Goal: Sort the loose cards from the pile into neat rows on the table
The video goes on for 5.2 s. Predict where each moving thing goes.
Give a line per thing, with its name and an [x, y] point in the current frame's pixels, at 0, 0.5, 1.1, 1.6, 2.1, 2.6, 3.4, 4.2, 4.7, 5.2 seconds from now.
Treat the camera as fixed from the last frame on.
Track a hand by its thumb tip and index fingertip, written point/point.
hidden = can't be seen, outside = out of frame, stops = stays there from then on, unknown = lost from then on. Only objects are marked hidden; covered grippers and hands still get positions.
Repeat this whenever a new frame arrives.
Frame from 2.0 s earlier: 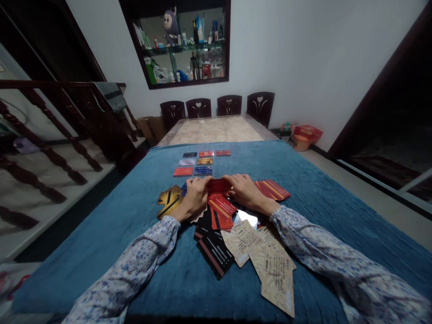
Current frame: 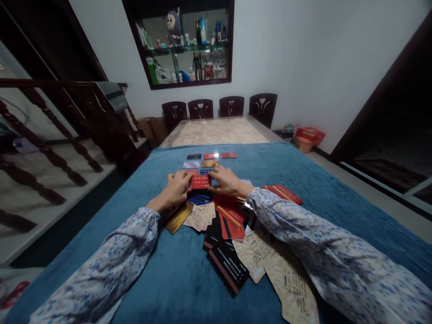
red card with white text: [200, 182] [190, 177] stops
left hand: [188, 189]/[195, 178] [180, 183]/[186, 176] [178, 180]/[184, 174] [180, 181]/[185, 176] [179, 182]/[183, 178] [178, 181]/[183, 179] [179, 182]/[184, 175] [172, 185]/[176, 176] [168, 196]/[172, 189] [168, 210]/[170, 208]
right hand: [209, 189]/[208, 180] [199, 183]/[200, 176] [195, 180]/[197, 173] [195, 179]/[197, 174] [197, 182]/[197, 175] [196, 181]/[196, 174] [197, 181]/[196, 174] [198, 176]/[197, 178] [191, 190]/[189, 192] [187, 209]/[182, 206]

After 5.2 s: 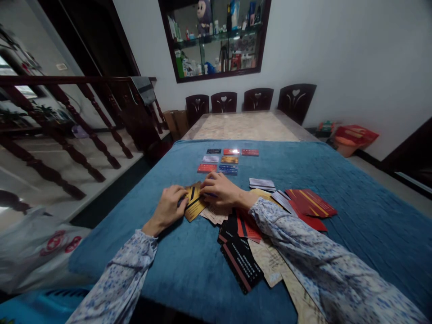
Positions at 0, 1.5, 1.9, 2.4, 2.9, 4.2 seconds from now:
gold card with black stripe: [195, 206] [195, 203] [196, 201] [197, 197] [198, 193] [197, 189]
left hand: [186, 198]/[189, 197] [193, 210]/[193, 204] [191, 206]/[192, 207] [187, 199]/[188, 202] [189, 193]/[192, 194] [188, 192]/[192, 192]
right hand: [204, 200]/[199, 197] [205, 203]/[202, 200] [205, 202]/[203, 198] [205, 191]/[204, 193] [205, 189]/[206, 191] [207, 187]/[204, 188]

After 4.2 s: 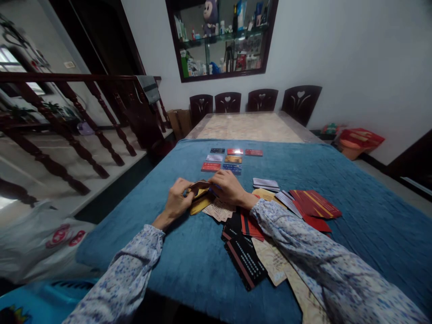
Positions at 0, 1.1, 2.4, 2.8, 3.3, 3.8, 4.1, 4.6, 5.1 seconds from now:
gold card with black stripe: [201, 186] [199, 188] [201, 185] [202, 183] [214, 175] [226, 166] [230, 161] [233, 156] [233, 157]
left hand: [192, 189]/[196, 190] [192, 196]/[195, 185] [191, 194]/[194, 181] [191, 191]/[196, 180] [202, 182]/[209, 173] [216, 171]/[219, 165] [219, 167]/[223, 161] [223, 161]/[225, 157] [224, 162]/[227, 158]
right hand: [211, 186]/[208, 186] [211, 190]/[204, 181] [211, 191]/[208, 180] [211, 190]/[211, 181] [223, 183]/[224, 175] [234, 174]/[236, 168] [237, 167]/[239, 163] [239, 162]/[240, 159] [239, 163]/[241, 160]

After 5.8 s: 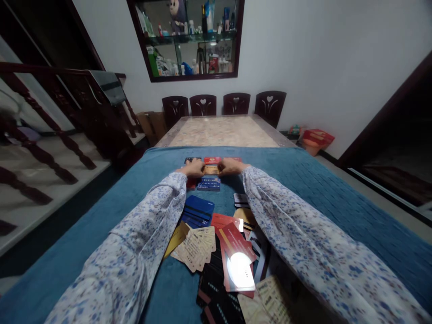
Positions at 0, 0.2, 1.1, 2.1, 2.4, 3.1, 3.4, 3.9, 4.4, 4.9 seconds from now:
gold card with black stripe: [177, 238] [177, 238] [177, 238] [177, 238] [177, 238] [177, 238] [177, 238] [177, 238] [167, 241] [167, 242]
left hand: [201, 175]/[204, 173] [201, 175]/[204, 172] [200, 175]/[203, 173] [202, 180]/[209, 174] [200, 184]/[208, 177] [184, 204]/[195, 196] [174, 216]/[183, 209] [159, 241]/[167, 231] [159, 259]/[163, 240] [157, 260]/[161, 251]
right hand: [220, 176]/[219, 173] [219, 175]/[219, 173] [219, 175]/[219, 172] [227, 174]/[222, 173] [226, 178]/[222, 178] [205, 201]/[203, 203] [191, 212]/[188, 211] [180, 233]/[175, 226] [183, 240]/[175, 231] [182, 241]/[177, 232]

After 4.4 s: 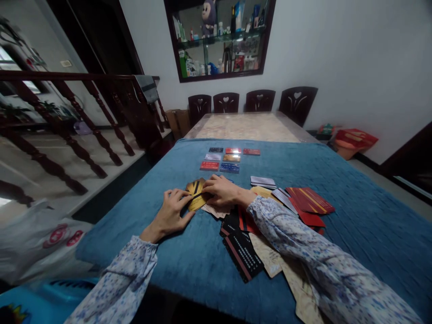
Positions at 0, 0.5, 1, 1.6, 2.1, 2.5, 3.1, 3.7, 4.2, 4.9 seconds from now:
gold card with black stripe: [196, 202] [197, 202] [197, 197] [201, 190] [199, 188] [199, 189] [197, 190] [197, 189] stops
left hand: [192, 210]/[195, 200] [192, 209]/[194, 205] [189, 206]/[195, 206] [192, 199]/[198, 197] [197, 194]/[201, 192] [191, 196]/[194, 197] [186, 196]/[190, 194] [187, 197]/[192, 187] [188, 195]/[190, 182] [188, 196]/[190, 183]
right hand: [208, 203]/[202, 197] [208, 203]/[204, 198] [207, 193]/[204, 194] [210, 191]/[206, 190] [205, 187]/[203, 190] [207, 187]/[203, 188] [209, 187]/[204, 186] [210, 190]/[203, 182] stops

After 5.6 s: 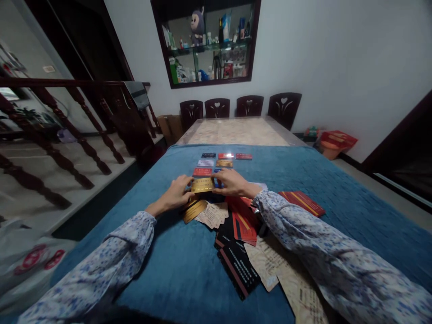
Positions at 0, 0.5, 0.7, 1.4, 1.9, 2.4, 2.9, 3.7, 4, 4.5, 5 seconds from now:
gold card with black stripe: [203, 184] [216, 173] [220, 169] [226, 160] [225, 160] [225, 160] [225, 160] stops
left hand: [191, 193]/[196, 184] [205, 182]/[210, 173] [209, 177]/[212, 170] [216, 167]/[218, 161] [216, 167]/[218, 162] [216, 168]/[218, 164] [215, 167]/[217, 165] [213, 167]/[218, 162] [217, 167]/[222, 162] [227, 171]/[232, 166] [239, 182]/[246, 177]
right hand: [213, 191]/[211, 183] [225, 182]/[225, 176] [228, 178]/[228, 172] [233, 167]/[232, 163] [231, 167]/[232, 164] [232, 167]/[232, 166] [232, 168]/[232, 167] [234, 168]/[230, 163] [236, 167]/[232, 162] [246, 170]/[242, 166] [256, 178]/[252, 175]

